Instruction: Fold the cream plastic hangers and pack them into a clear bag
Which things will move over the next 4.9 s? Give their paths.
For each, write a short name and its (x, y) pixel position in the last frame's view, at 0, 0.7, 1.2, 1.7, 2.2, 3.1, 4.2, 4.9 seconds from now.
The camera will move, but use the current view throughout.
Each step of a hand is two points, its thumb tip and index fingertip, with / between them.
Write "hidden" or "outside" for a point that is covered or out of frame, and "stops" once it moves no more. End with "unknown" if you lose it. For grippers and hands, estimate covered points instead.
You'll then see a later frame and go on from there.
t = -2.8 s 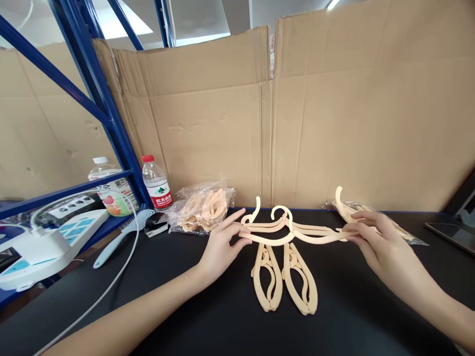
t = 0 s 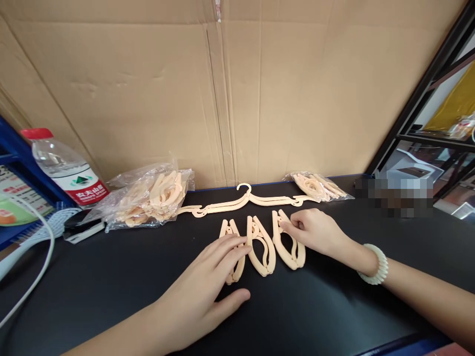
cream folding plastic hanger: (289, 240) (276, 231) (279, 240) stops
cream folding plastic hanger: (232, 251) (226, 245) stops
cream folding plastic hanger: (248, 199) (248, 199) (248, 199) (249, 198) (250, 202) (255, 184) (245, 191) (251, 204)
left hand: (242, 287)/(255, 251) (256, 318)/(259, 255) (209, 229)/(218, 218) (202, 220)/(208, 213) (202, 219)/(206, 213) (211, 219)/(207, 220) (216, 225)/(216, 199) (203, 209)/(206, 202)
right hand: (281, 221)/(305, 234) (266, 301)/(251, 238) (290, 212)/(278, 201) (292, 202)/(286, 200) (287, 205)/(284, 207) (301, 190)/(297, 195) (307, 197)/(298, 195) (307, 197)/(295, 199)

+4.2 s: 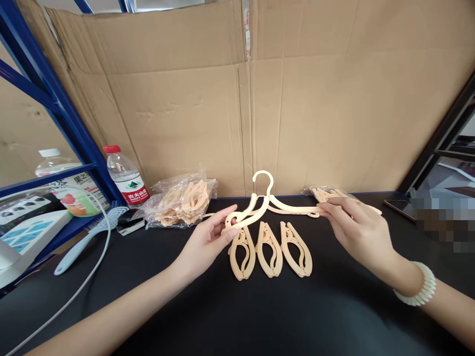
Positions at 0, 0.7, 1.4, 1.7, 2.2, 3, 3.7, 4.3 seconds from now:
cream folding plastic hanger: (266, 201) (270, 213) (269, 234) (271, 276) (284, 275) (287, 303) (217, 255) (219, 243)
left hand: (240, 229)/(239, 206) (229, 214)/(230, 208) (228, 211)/(224, 203) (254, 237)/(247, 231) (267, 250)/(257, 250) (281, 260)/(277, 255) (227, 228)/(224, 225) (237, 286)/(248, 242)
right hand: (327, 211)/(318, 209) (327, 211)/(315, 212) (317, 221)/(304, 212) (300, 242)/(293, 225) (288, 259)/(280, 220) (286, 288)/(269, 237) (309, 217)/(295, 224) (288, 264)/(273, 237)

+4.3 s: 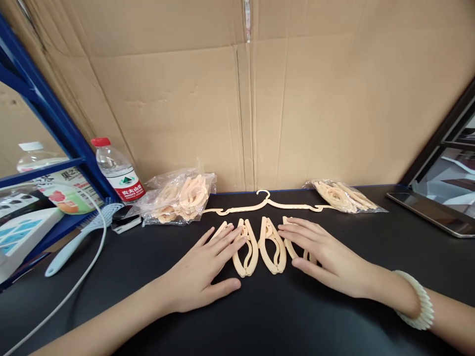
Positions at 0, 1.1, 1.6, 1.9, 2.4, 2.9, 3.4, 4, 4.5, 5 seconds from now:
cream folding plastic hanger: (267, 201) (267, 201) (267, 201) (267, 201) (267, 201) (267, 204) (267, 201) (273, 192) (262, 200) (270, 213)
left hand: (240, 285)/(250, 239) (218, 262)/(232, 226) (220, 272)/(234, 233) (222, 258)/(232, 225) (216, 226)/(221, 217) (227, 213)/(232, 210) (230, 206)/(232, 210) (238, 188)/(232, 194) (221, 215)/(218, 203) (224, 219)/(222, 208)
right hand: (292, 261)/(276, 233) (322, 209)/(311, 214) (320, 212)/(310, 218) (332, 198)/(323, 204) (321, 205)/(315, 204) (306, 208)/(304, 210) (310, 201)/(307, 211) (323, 198)/(319, 205) (323, 199)/(316, 196) (324, 209)/(322, 194)

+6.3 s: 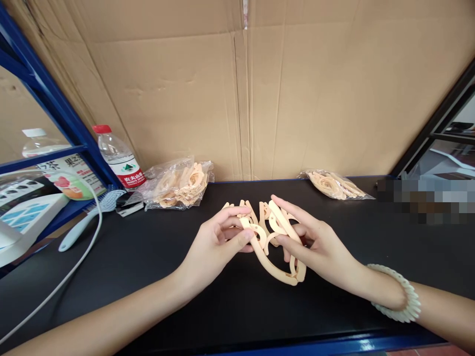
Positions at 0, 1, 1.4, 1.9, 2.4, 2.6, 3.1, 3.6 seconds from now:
cream folding plastic hanger: (292, 219) (292, 219) (292, 219) (292, 219) (292, 226) (291, 226) (290, 218) (296, 199)
cream folding plastic hanger: (247, 211) (247, 211) (247, 211) (247, 211) (212, 225) (211, 225) (217, 220) (235, 201)
cream folding plastic hanger: (266, 215) (266, 215) (266, 215) (266, 215) (266, 215) (266, 215) (270, 225) (278, 202)
cream folding plastic hanger: (227, 209) (227, 209) (227, 209) (227, 209) (227, 209) (227, 209) (227, 209) (255, 200)
cream folding plastic hanger: (276, 243) (259, 264) (192, 228) (198, 232) (199, 217) (197, 218) (200, 219) (218, 200)
left hand: (257, 230)/(254, 213) (252, 221)/(251, 213) (207, 203)/(206, 200) (212, 207)/(213, 204) (219, 261)/(230, 223) (219, 257)/(229, 224) (225, 262)/(238, 231) (245, 229)/(251, 207)
right hand: (278, 240)/(272, 196) (284, 251)/(263, 211) (301, 204)/(286, 200) (304, 201)/(291, 209) (296, 225)/(284, 221) (299, 224)/(284, 214) (286, 263)/(267, 227) (281, 226)/(274, 205)

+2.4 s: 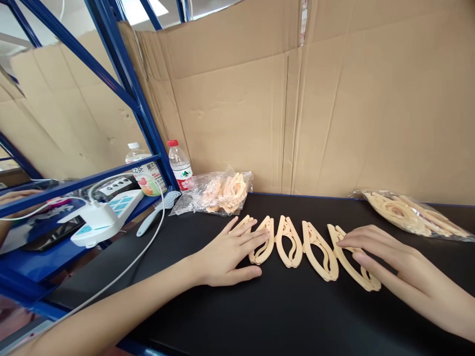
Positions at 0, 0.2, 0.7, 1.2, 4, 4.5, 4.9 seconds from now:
cream folding plastic hanger: (353, 258) (350, 257) (347, 246) (352, 223) (353, 216) stops
cream folding plastic hanger: (263, 240) (262, 242) (264, 239) (278, 217) (280, 210) stops
cream folding plastic hanger: (320, 251) (320, 251) (321, 251) (327, 223) (325, 211) stops
cream folding plastic hanger: (289, 242) (289, 242) (289, 242) (302, 220) (303, 216) stops
cream folding plastic hanger: (243, 226) (241, 228) (243, 230) (259, 211) stops
left hand: (261, 276)/(272, 238) (260, 273)/(271, 238) (267, 280)/(281, 248) (286, 247)/(293, 223) unknown
right hand: (359, 258)/(340, 248) (362, 257)/(340, 241) (339, 301)/(317, 251) (330, 251)/(319, 224) (328, 246)/(321, 253) (329, 243)/(324, 251) (328, 240)/(321, 245)

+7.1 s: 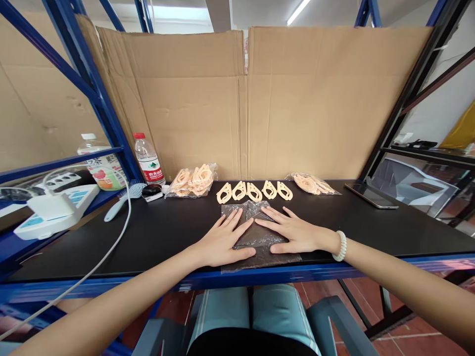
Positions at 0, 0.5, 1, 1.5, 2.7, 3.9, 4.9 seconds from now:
cream folding plastic hanger: (285, 191) (284, 191) (286, 199) (292, 217) (286, 240) (266, 220) (262, 216)
clear plastic bag: (256, 234) (257, 235) (257, 233) (256, 232) (253, 231) (248, 232) (240, 232)
left hand: (255, 253)/(253, 219) (255, 252)/(257, 220) (239, 240)/(249, 226) (242, 252)/(252, 260) (239, 263)/(263, 239) (249, 263)/(266, 238) (248, 267)/(266, 240)
right hand: (272, 253)/(256, 221) (286, 186)/(275, 181) (296, 195)/(285, 195) (312, 242)/(295, 229) (336, 283)/(308, 266) (272, 237)/(267, 233) (263, 247)/(255, 235)

